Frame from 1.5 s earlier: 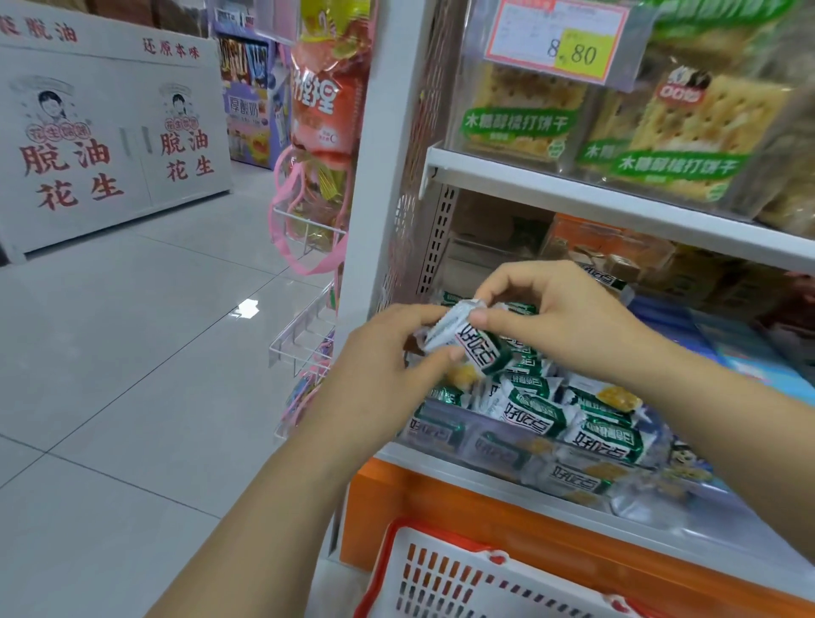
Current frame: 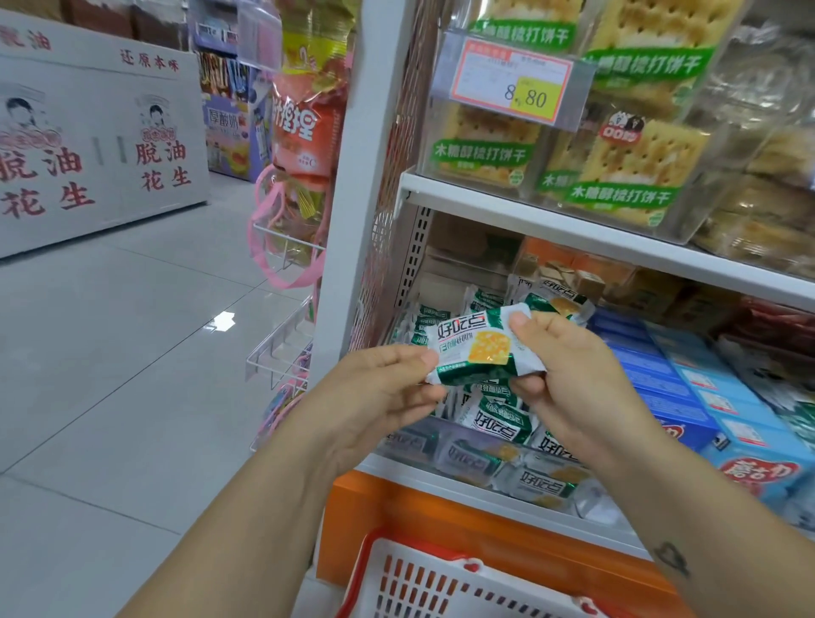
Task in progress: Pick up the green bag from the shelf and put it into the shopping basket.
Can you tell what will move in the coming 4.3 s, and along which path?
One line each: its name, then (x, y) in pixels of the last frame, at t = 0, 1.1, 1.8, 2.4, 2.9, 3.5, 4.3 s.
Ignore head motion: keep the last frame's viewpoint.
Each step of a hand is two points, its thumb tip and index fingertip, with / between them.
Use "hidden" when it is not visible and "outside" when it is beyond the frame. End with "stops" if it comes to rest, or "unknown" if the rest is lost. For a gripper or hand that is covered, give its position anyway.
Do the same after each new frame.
green and white cracker packet: (481, 347) (462, 355) (470, 356) (453, 356) (445, 363) (422, 354) (420, 375)
left hand: (442, 359)/(445, 359) (435, 349)/(419, 307) (429, 339)/(433, 339) (420, 320)/(433, 341) (432, 341)/(423, 309) (369, 330)/(372, 318) (392, 354)/(389, 338)
right hand: (508, 316)/(498, 333) (485, 343)/(490, 326) (494, 366)/(506, 365) (505, 351)/(486, 358) (456, 351)/(468, 299) (427, 355)/(419, 332) (404, 363)/(404, 351)

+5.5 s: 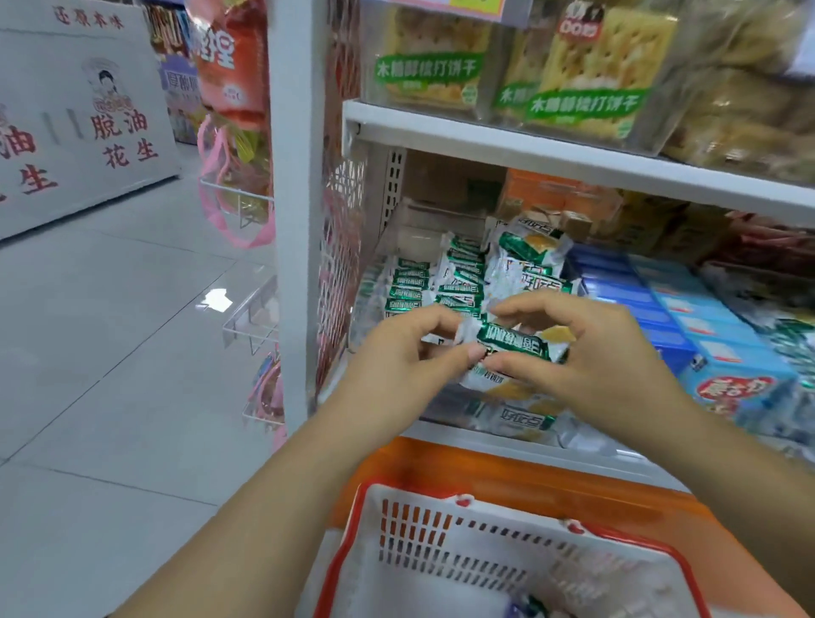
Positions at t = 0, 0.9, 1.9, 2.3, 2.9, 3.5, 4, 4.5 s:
green and white cracker packet: (507, 356) (572, 393) (540, 392) (547, 388) (544, 370) (502, 338) (407, 276) (394, 312)
left hand: (482, 342)/(478, 348) (542, 377)/(526, 395) (507, 374)/(502, 385) (534, 370)/(516, 369) (533, 386)/(528, 342) (463, 298)/(472, 313) (344, 279)/(346, 263) (364, 292)/(358, 270)
right hand: (485, 367)/(479, 309) (626, 368)/(626, 372) (574, 390)/(594, 405) (572, 384)/(580, 395) (578, 385)/(595, 379) (484, 349)/(474, 304) (411, 285)/(413, 258) (389, 325)/(412, 306)

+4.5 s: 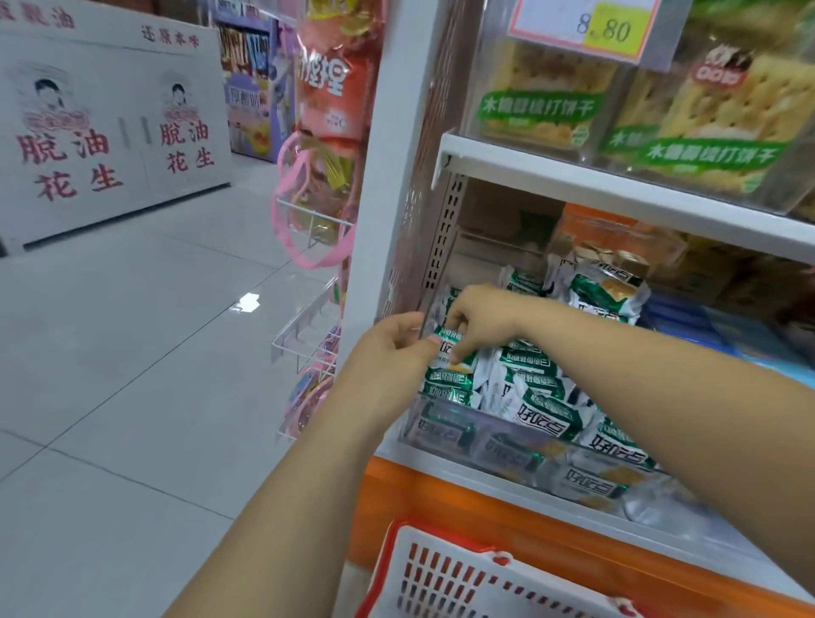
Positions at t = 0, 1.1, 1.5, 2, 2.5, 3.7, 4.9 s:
green and white cracker packet: hidden (460, 325) (515, 329) (642, 432) (655, 463) (645, 431) (648, 449)
left hand: (434, 328)/(426, 302) (437, 330)/(427, 303) (508, 335)/(504, 283) (587, 409)/(585, 404) (612, 415)/(577, 432) (577, 405)/(597, 424) (600, 400)/(593, 414)
right hand: (445, 360)/(470, 342) (461, 327)/(464, 312) (496, 338)/(475, 302) (699, 472)/(669, 421) (727, 459)/(700, 457) (729, 421)/(710, 444) (638, 461)/(625, 416)

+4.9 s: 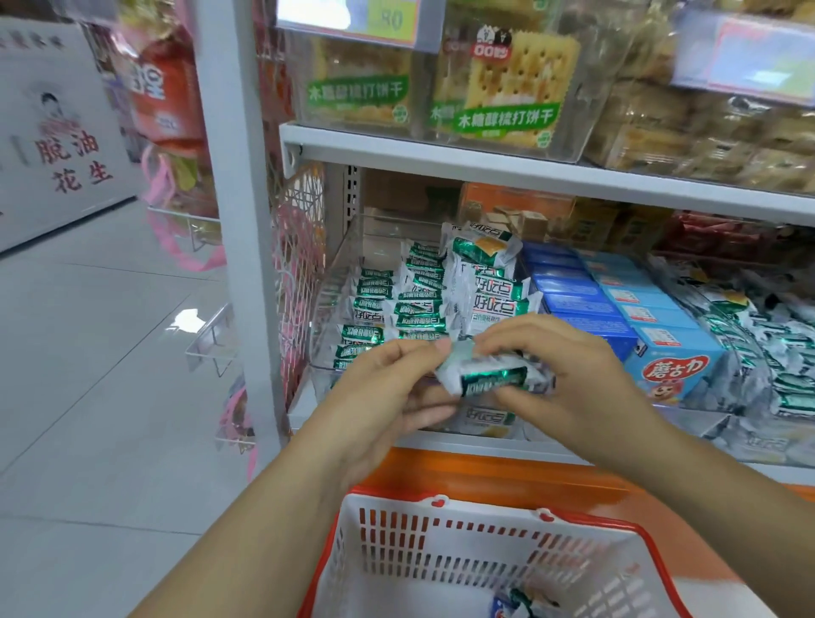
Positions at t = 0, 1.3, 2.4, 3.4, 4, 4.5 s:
green and white cracker packet: (492, 372) (365, 299) hidden hidden hidden hidden
green and white cracker packet: hidden hidden (369, 302) (494, 345) (502, 355) (487, 372)
left hand: (453, 341)/(457, 354) (317, 317)/(319, 285) (315, 314)/(321, 284) (482, 336)/(474, 323) (469, 341)/(457, 350) (449, 340)/(446, 365)
right hand: (479, 382)/(467, 349) (362, 305)/(366, 283) (367, 304)/(366, 293) (545, 362)/(540, 354) (547, 345)/(550, 358) (536, 365)/(531, 374)

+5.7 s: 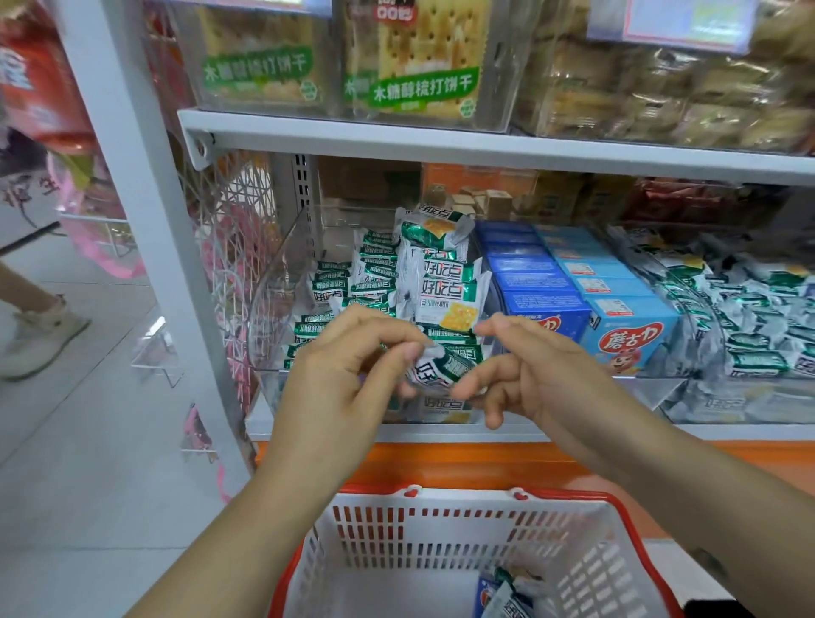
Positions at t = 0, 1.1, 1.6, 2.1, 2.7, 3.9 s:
green and white cracker packet: (443, 366) (438, 354) (389, 291) (321, 278) (326, 293) hidden
left hand: (413, 338)/(436, 344) (431, 350)/(418, 318) (312, 278)/(339, 305) (250, 312)/(246, 288) (256, 316)/(254, 293) (396, 347)/(397, 323)
right hand: (486, 315)/(461, 328) (463, 369)/(458, 289) (369, 301)/(365, 265) (317, 275)/(313, 257) (313, 286)/(317, 279) (415, 359)/(412, 313)

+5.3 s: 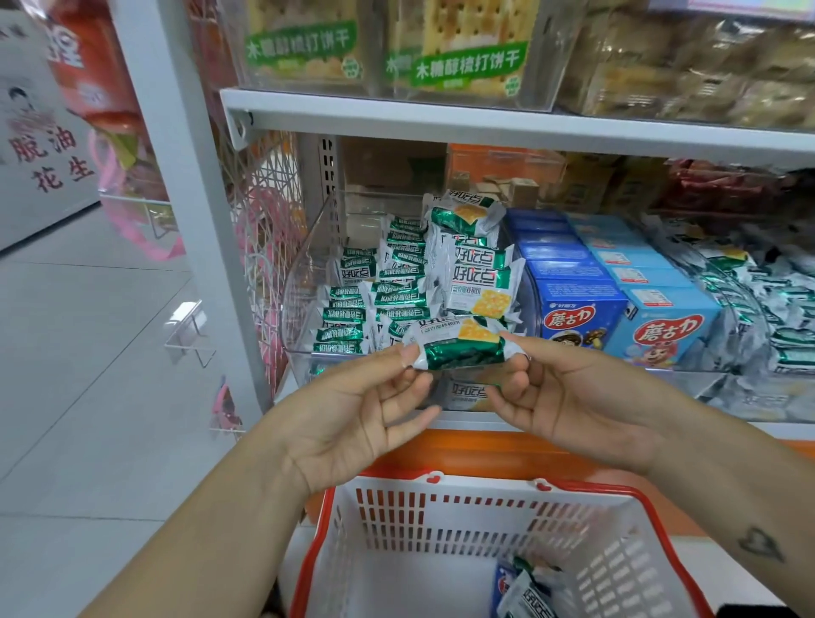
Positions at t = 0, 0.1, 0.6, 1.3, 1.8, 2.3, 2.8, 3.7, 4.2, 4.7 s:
green and white cracker packet: (463, 344) (462, 341) (459, 314) (462, 334) (461, 344) (355, 221) (358, 254) (357, 270) hidden hidden
green and white cracker packet: (357, 268) (357, 268) (357, 268) (357, 268) (357, 268) (357, 268) hidden hidden (350, 255) (326, 243)
left hand: (422, 357)/(425, 350) (421, 355)/(428, 347) (408, 330)/(414, 326) (445, 356)/(440, 320) (446, 327)/(424, 308) (265, 244)/(263, 230) (292, 291)/(285, 270) (291, 292)/(285, 272) (291, 293)/(285, 273) (293, 273)/(274, 232)
right hand: (503, 340)/(502, 347) (503, 335)/(501, 340) (515, 313)/(511, 327) (505, 339)/(512, 341) (467, 383)/(459, 331) (354, 228)/(358, 198) (361, 258)/(357, 226) (348, 269)/(351, 262) (359, 260)/(360, 258) (334, 244)/(316, 219)

